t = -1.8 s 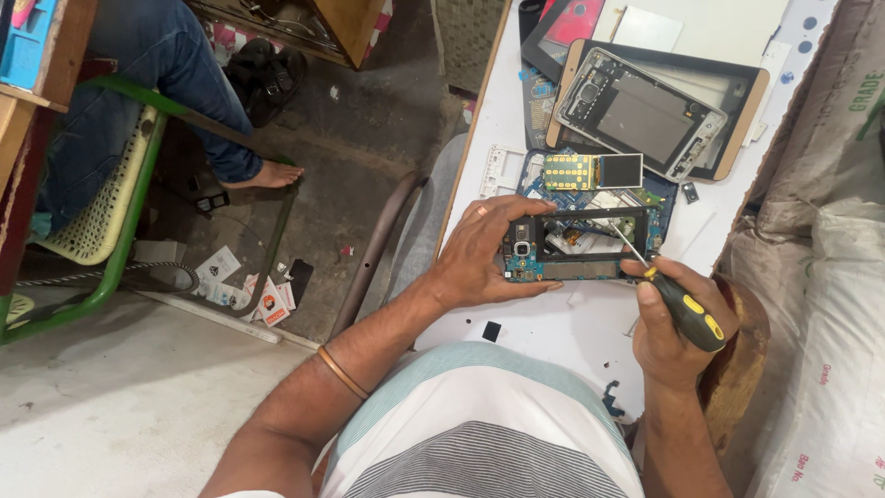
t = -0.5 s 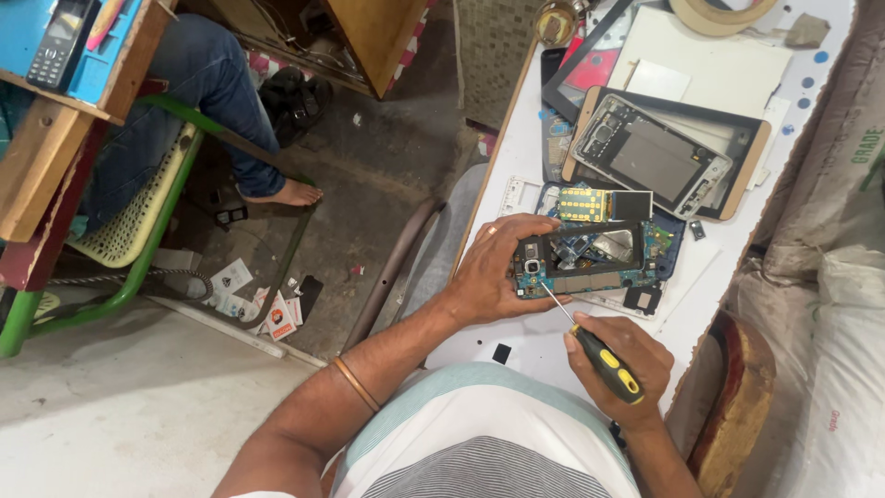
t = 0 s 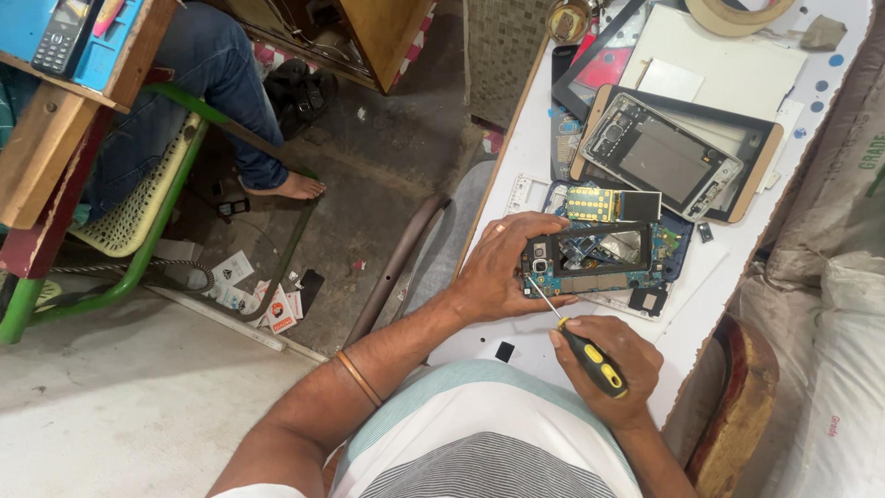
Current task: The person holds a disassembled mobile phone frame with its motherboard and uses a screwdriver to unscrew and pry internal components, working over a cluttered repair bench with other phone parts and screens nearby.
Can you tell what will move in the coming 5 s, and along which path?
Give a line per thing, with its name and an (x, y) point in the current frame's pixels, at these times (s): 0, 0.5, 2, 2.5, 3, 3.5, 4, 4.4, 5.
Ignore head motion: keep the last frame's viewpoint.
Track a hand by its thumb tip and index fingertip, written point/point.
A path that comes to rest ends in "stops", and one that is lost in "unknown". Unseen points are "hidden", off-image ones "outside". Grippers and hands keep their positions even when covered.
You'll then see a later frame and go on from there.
black and yellow screwdriver: (582, 346) (581, 356) (581, 364) (593, 365) (622, 352) (599, 346) (600, 350) (593, 352) (591, 356)
right hand: (556, 336)/(575, 323) (557, 341)/(573, 329) (557, 348)/(574, 340) (569, 345)/(588, 338) (596, 334)/(614, 326) (579, 338)/(596, 323) (579, 335)/(594, 320) (573, 339)/(589, 325) (574, 346)/(585, 331)

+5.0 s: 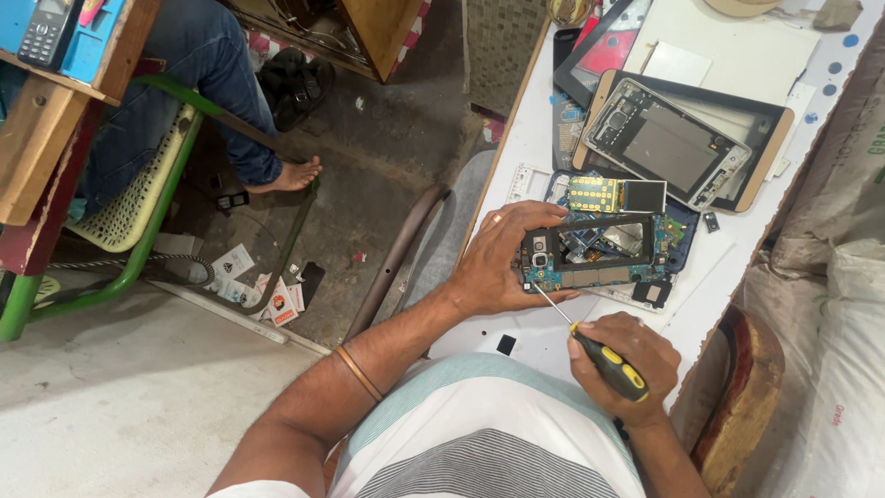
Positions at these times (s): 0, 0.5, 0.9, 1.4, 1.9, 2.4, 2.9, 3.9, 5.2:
phone frame with blue motherboard: (593, 252) (594, 253) (593, 253) (590, 247) (589, 246) (586, 245) (590, 250) (594, 245) (585, 231)
black and yellow screwdriver: (593, 349) (587, 343) (589, 345) (623, 341) (635, 340) (613, 341) (608, 342) (588, 312) (682, 296)
left hand: (570, 299)/(557, 222) (570, 298)/(557, 223) (570, 300)/(559, 223) (568, 295)/(552, 216) (566, 292)/(550, 214) (564, 292)/(548, 212) (560, 290)/(550, 215) (568, 289)/(558, 213) (565, 280)/(544, 200)
right hand: (576, 339)/(587, 324) (569, 334)/(584, 318) (570, 335)/(583, 318) (607, 331)/(620, 315) (619, 330)/(636, 315) (597, 332)/(612, 319) (589, 332)/(605, 318) (565, 300)/(578, 286) (670, 290)/(677, 284)

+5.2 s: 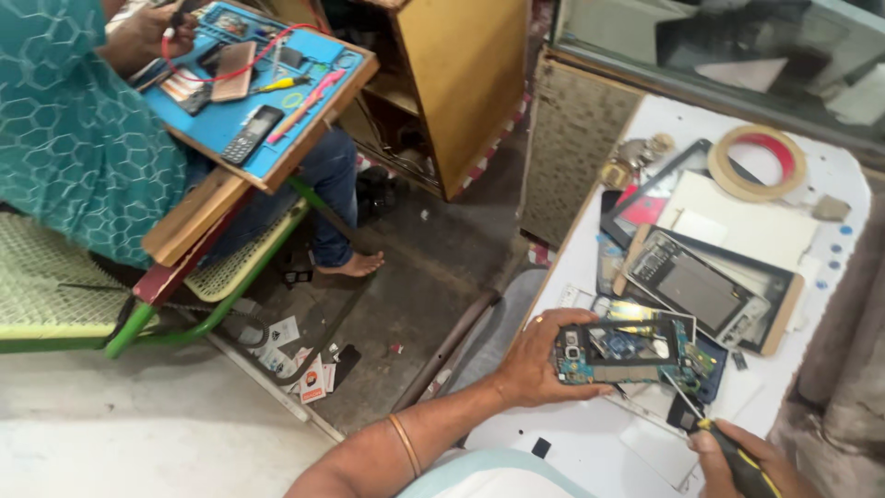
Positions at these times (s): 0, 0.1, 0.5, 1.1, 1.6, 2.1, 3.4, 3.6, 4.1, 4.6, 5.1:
black and yellow screwdriver: (720, 441) (734, 436) (733, 435) (752, 438) (738, 437) (742, 440) (729, 441) (723, 439) (706, 439) (690, 449) (686, 451)
right hand: (708, 432)/(715, 428) (715, 419)/(718, 419) (711, 413)/(713, 410) (733, 419)/(732, 427) (719, 426)/(726, 418) (732, 426)/(739, 424) (708, 434)/(734, 420) (703, 432)/(727, 421) (688, 434)/(708, 418) (674, 436)/(692, 424) (672, 441)/(688, 426)

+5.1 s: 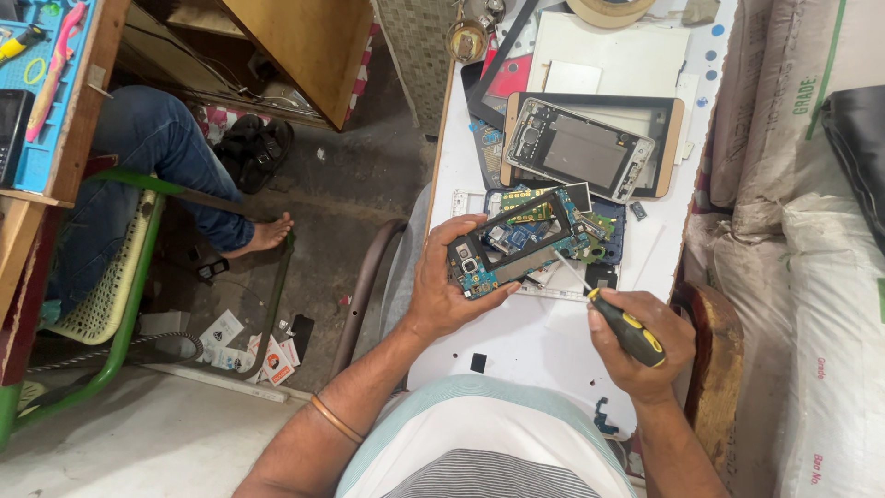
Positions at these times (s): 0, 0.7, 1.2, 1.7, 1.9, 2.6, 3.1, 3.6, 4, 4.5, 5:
phone frame with blue motherboard: (516, 242) (516, 242) (513, 242) (513, 242) (512, 242) (515, 243) (523, 246) (536, 259) (536, 258) (543, 271) (559, 262)
black and yellow screwdriver: (611, 314) (612, 312) (601, 318) (625, 308) (616, 315) (617, 318) (568, 336) (567, 340) (589, 330) (636, 282) (652, 289)
left hand: (513, 289)/(473, 225) (513, 289)/(473, 226) (511, 288)/(470, 225) (512, 288)/(471, 223) (512, 288)/(471, 224) (514, 289)/(473, 224) (519, 292)/(480, 226) (526, 304)/(498, 238) (525, 304)/(493, 235) (524, 318)/(502, 242) (521, 315)/(479, 220)
right hand: (597, 309)/(608, 290) (600, 312)/(607, 293) (588, 318)/(595, 300) (608, 306)/(619, 288) (599, 310)/(609, 292) (601, 316)/(609, 299) (553, 338)/(560, 315) (552, 341)/(561, 318) (577, 329)/(583, 310) (611, 292)/(633, 270) (623, 291)/(648, 275)

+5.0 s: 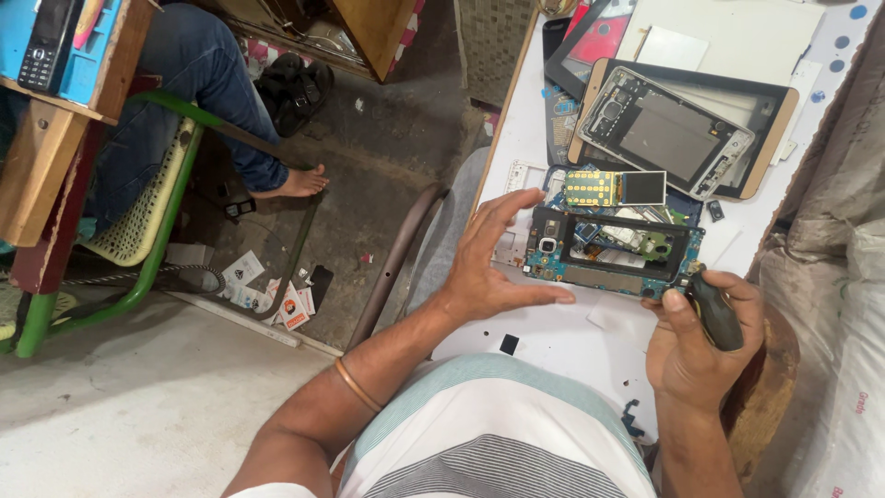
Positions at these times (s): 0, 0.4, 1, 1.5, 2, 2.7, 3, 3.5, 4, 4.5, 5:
phone frame with blue motherboard: (608, 253) (618, 254) (603, 243) (601, 235) (604, 234) (605, 234) (604, 236) (602, 236) (605, 236) (601, 235) (593, 235)
black and yellow screwdriver: (708, 296) (716, 295) (693, 299) (689, 287) (687, 290) (688, 290) (689, 290) (687, 290) (691, 290) (682, 290) (676, 283)
left hand: (562, 302)/(534, 196) (528, 240)/(553, 224) (521, 212)/(545, 207) (532, 213)/(549, 206) (540, 214)/(549, 208) (533, 216)/(548, 196) (534, 218)/(548, 206) (533, 220)/(546, 213) stops
right hand: (674, 294)/(706, 280) (685, 292)/(714, 281) (670, 289)/(689, 282) (666, 277)/(684, 272) (659, 280)/(681, 271) (661, 279)/(680, 270) (664, 279)/(683, 270) (660, 280)/(680, 271) (665, 279)/(683, 269) (657, 277)/(674, 265) (648, 273)/(665, 258)

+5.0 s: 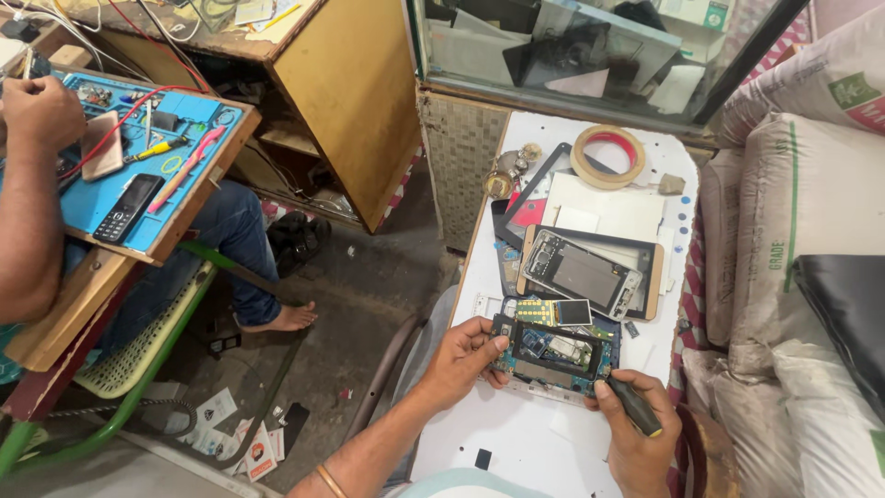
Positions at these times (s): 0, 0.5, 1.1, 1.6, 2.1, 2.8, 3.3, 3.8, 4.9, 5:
black and yellow screwdriver: (626, 398) (626, 396) (641, 392) (647, 396) (646, 395) (644, 393) (643, 392) (641, 393) (566, 443) (561, 444)
left hand: (501, 340)/(508, 338) (502, 343)/(506, 315) (524, 402)/(505, 320) (528, 413)/(508, 333) (529, 418)/(511, 336) (527, 411)/(509, 335) (527, 409)/(508, 326) (528, 407)/(508, 322) stops
right hand: (602, 390)/(614, 376) (602, 387)/(612, 373) (619, 383)/(628, 369) (625, 386)/(639, 376) (624, 386)/(640, 377) (625, 385)/(638, 375) (621, 384)/(635, 374) (619, 385)/(632, 375) (550, 438)/(557, 421) (545, 439)/(552, 420)

